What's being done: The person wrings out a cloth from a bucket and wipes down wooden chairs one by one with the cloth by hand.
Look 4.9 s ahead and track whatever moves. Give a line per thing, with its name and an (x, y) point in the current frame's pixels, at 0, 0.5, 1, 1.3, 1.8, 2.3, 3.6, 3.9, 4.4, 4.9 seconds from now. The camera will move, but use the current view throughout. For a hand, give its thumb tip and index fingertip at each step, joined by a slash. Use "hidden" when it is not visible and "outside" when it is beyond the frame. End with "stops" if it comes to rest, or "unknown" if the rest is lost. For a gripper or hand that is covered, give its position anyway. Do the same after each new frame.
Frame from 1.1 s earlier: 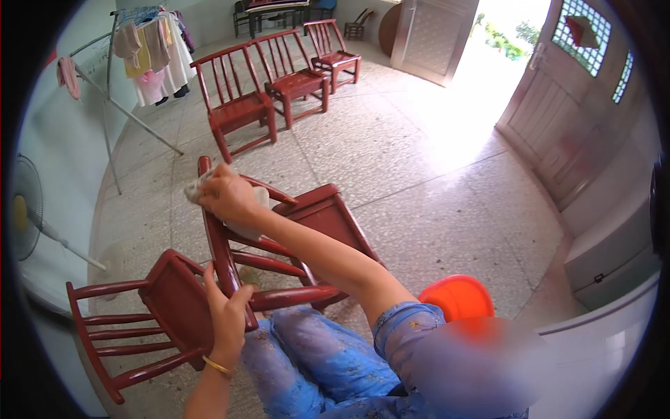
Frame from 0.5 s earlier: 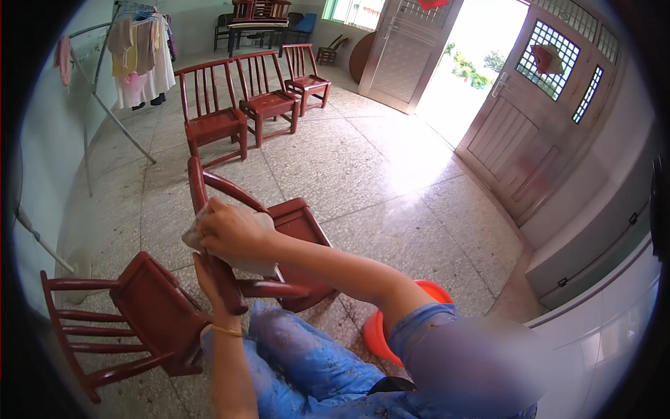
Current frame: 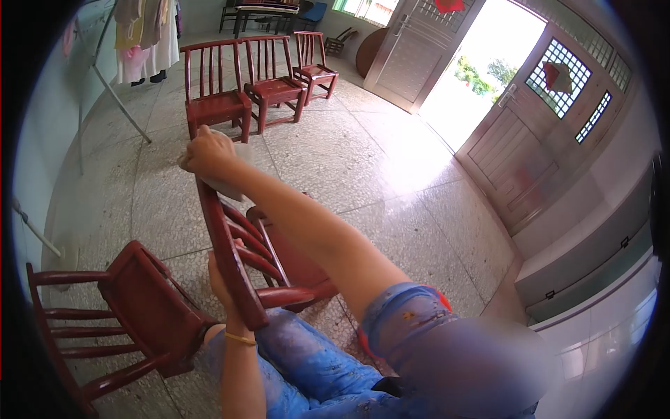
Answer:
grey cleaning cloth: (209, 170) (231, 291) (213, 168) (226, 254) (214, 192) (221, 233) (285, 268) (325, 291) (303, 290) (330, 292)
red wooden chair: (262, 246) (256, 251) (252, 259) (264, 277) (258, 262) (270, 278) (306, 253) (302, 247) (308, 251) (310, 243)
left hand: (210, 255)/(227, 239) (213, 257)/(237, 250) (215, 255)/(233, 248) (212, 255)/(229, 243) (213, 257)/(231, 243) (208, 252)/(227, 240) (253, 257)/(215, 233) (245, 265)/(211, 234) (242, 263)/(212, 234) (247, 266)/(214, 233)
right hand: (189, 161)/(198, 158) (246, 314)/(236, 300) (189, 171)/(190, 160) (231, 279)/(222, 264) (187, 189)/(191, 182) (216, 246)/(209, 234) (276, 277)/(277, 270) (306, 282)/(309, 280) (300, 290)/(295, 279) (324, 287)/(325, 285)

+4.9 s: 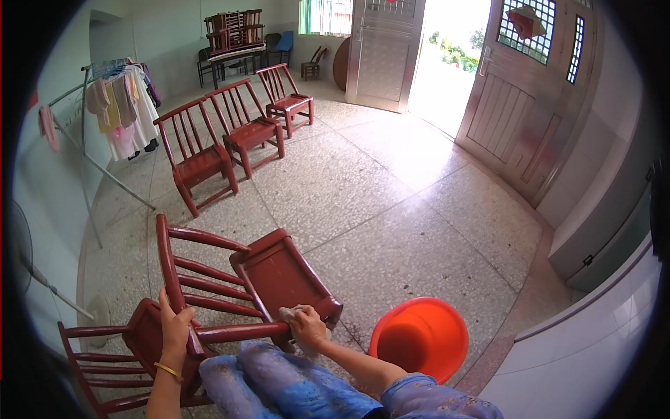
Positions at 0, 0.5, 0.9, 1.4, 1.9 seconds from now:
grey cleaning cloth: (299, 325) (276, 297) (258, 276) (259, 270) (244, 240)
red wooden chair: (251, 285) (245, 274) (232, 259) (230, 247) (223, 243)
left hand: (192, 311)/(170, 288) (173, 293)/(154, 269) (175, 289)/(155, 274) (175, 286)/(157, 277) (176, 294)/(172, 285)
right hand: (292, 320)/(294, 318) (263, 287)/(267, 283) (268, 304)/(258, 290) (265, 298)/(257, 287) (271, 299)/(278, 300)

